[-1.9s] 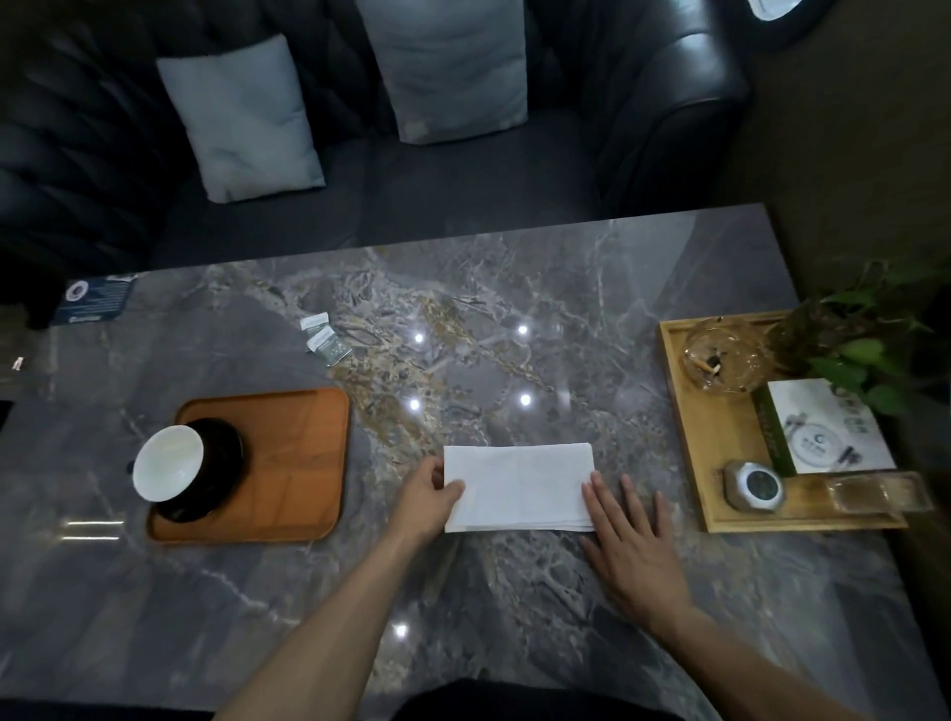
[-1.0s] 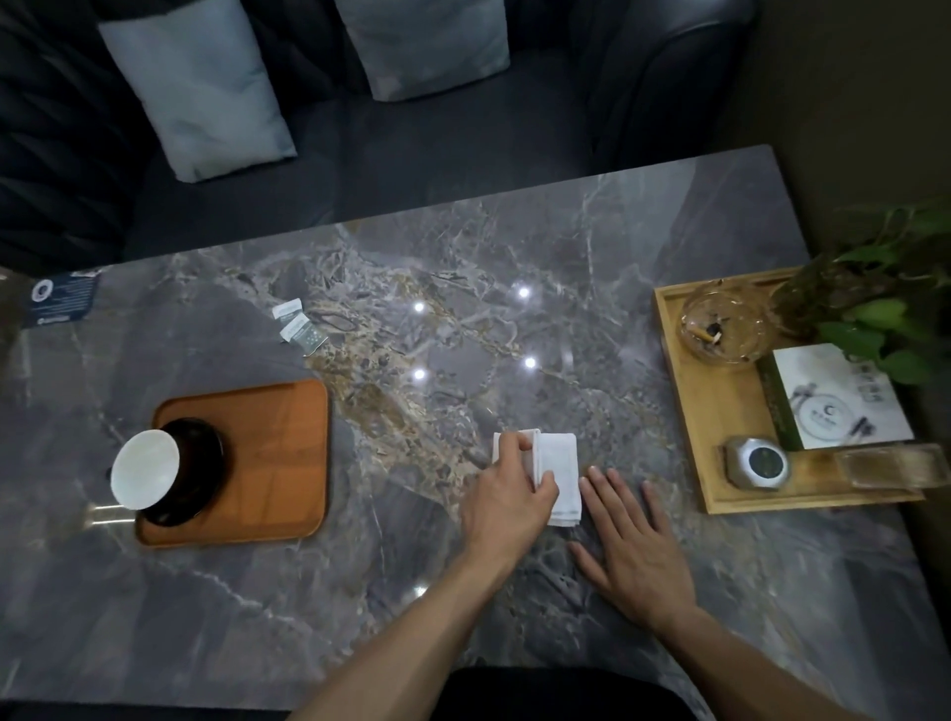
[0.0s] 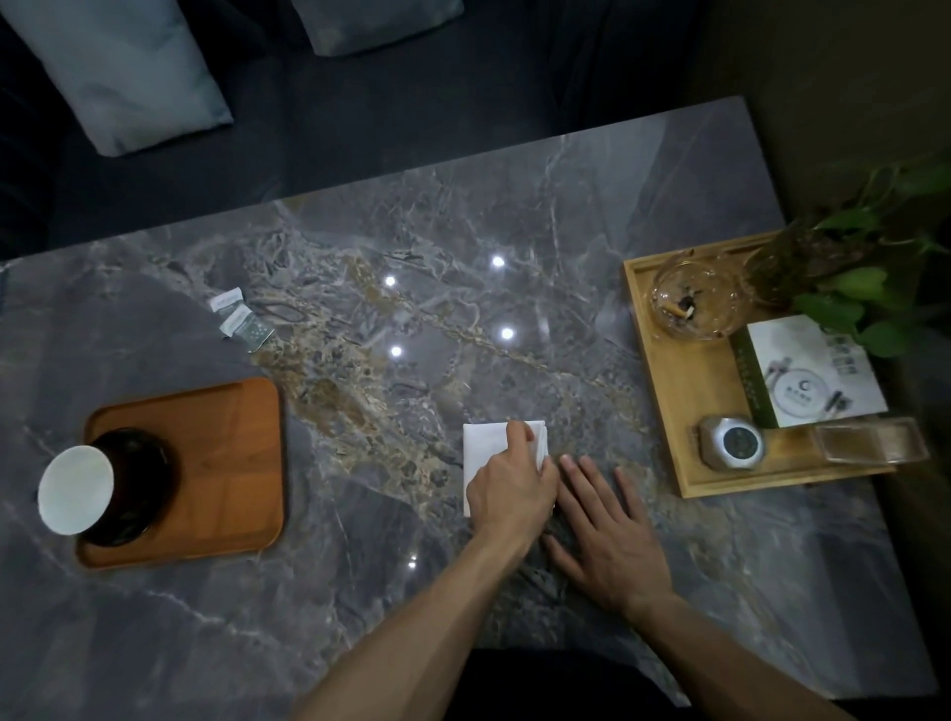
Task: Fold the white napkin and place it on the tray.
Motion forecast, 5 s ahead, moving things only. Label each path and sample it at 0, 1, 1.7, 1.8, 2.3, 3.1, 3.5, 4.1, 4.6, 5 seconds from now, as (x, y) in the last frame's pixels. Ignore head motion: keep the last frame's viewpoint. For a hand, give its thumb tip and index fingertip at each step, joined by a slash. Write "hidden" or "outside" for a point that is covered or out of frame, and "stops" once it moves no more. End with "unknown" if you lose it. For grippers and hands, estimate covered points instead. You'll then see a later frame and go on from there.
white napkin: (504, 467) (511, 466) (511, 466) (511, 466) (511, 466) (505, 467) (510, 475) (515, 495) (484, 562) (406, 608)
left hand: (547, 449)/(526, 434) (506, 498)/(516, 486) (491, 465)/(479, 419) (492, 466)/(479, 420) (496, 468)/(481, 416) (484, 493)/(451, 459) (493, 492)/(459, 478) (464, 465)/(463, 450) (405, 530)/(433, 536) (311, 600)/(332, 595)
right hand: (551, 534)/(559, 471) (563, 485)/(566, 434) (507, 471)/(512, 423) (510, 472)/(512, 422) (510, 475)/(511, 422) (498, 477)/(511, 413) (500, 488)/(517, 430) (499, 512)/(511, 469) (513, 517)/(505, 546) (437, 542)/(416, 582)

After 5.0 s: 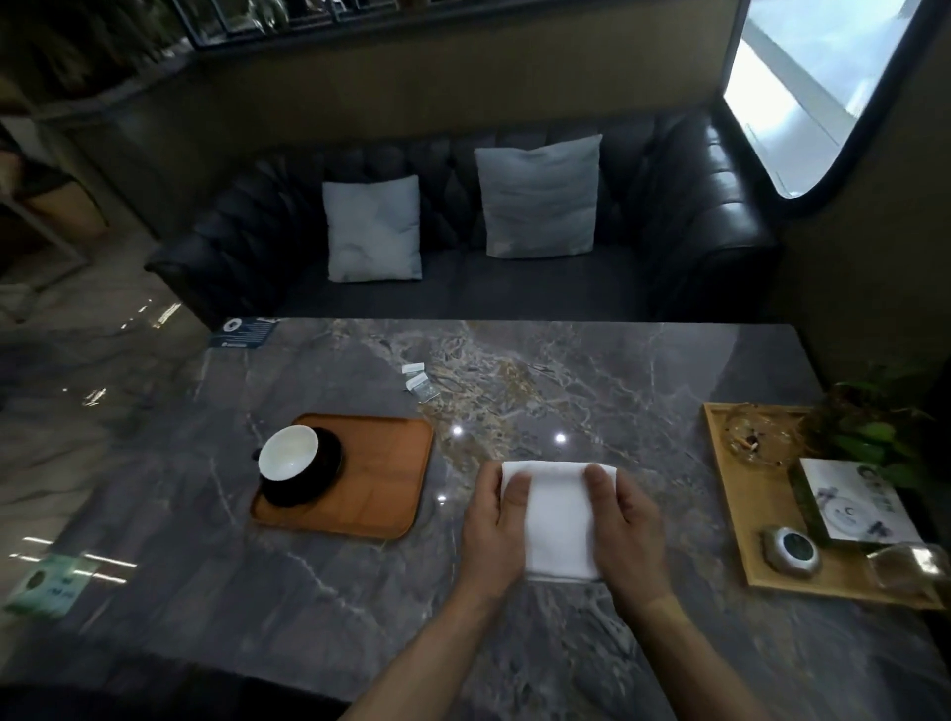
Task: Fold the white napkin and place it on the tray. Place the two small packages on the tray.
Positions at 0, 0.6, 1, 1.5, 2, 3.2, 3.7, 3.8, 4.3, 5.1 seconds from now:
white napkin: (559, 520) (455, 516) (374, 489) (363, 497) (378, 499) stops
left hand: (525, 473)/(528, 484) (414, 456)/(419, 496) (341, 432)/(348, 452) (328, 481)/(341, 480) (348, 495)/(352, 478) (353, 519)/(361, 503) (354, 513)/(364, 493) (353, 512)/(362, 489) (378, 390)/(382, 385) (415, 375)/(409, 369)
right hand: (594, 471)/(578, 490) (482, 464)/(481, 491) (402, 449)/(392, 471) (385, 468)/(387, 479) (382, 515)/(403, 474) (396, 524)/(418, 500) (392, 521)/(416, 501) (392, 514)/(416, 494) (431, 414)/(441, 407) (417, 389)/(427, 374)

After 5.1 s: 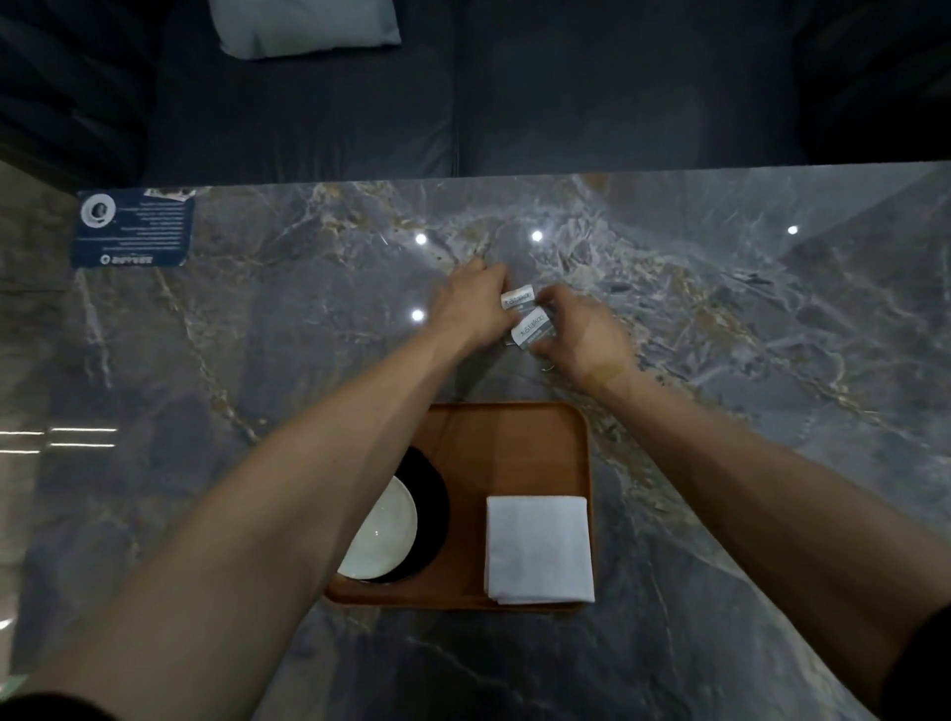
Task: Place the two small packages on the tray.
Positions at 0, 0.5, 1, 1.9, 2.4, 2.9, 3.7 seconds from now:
small clear packet with white top: (519, 303) (510, 332) (502, 411) (513, 448) (514, 445) (519, 437) (518, 437)
small clear packet with white top: (536, 332) (574, 359) (570, 429) (553, 448) (552, 445) (550, 439) (548, 436)
left hand: (519, 310)/(504, 298) (502, 333)/(503, 321) (497, 399)/(501, 397) (505, 437)/(500, 412) (509, 466)/(510, 422) (508, 456)/(516, 412) (508, 456)/(514, 413)
right hand: (534, 341)/(541, 305) (578, 353)/(582, 346) (570, 423)/(577, 425) (557, 449)/(564, 412) (551, 473)/(556, 419) (552, 467)/(557, 417) (556, 462)/(557, 414)

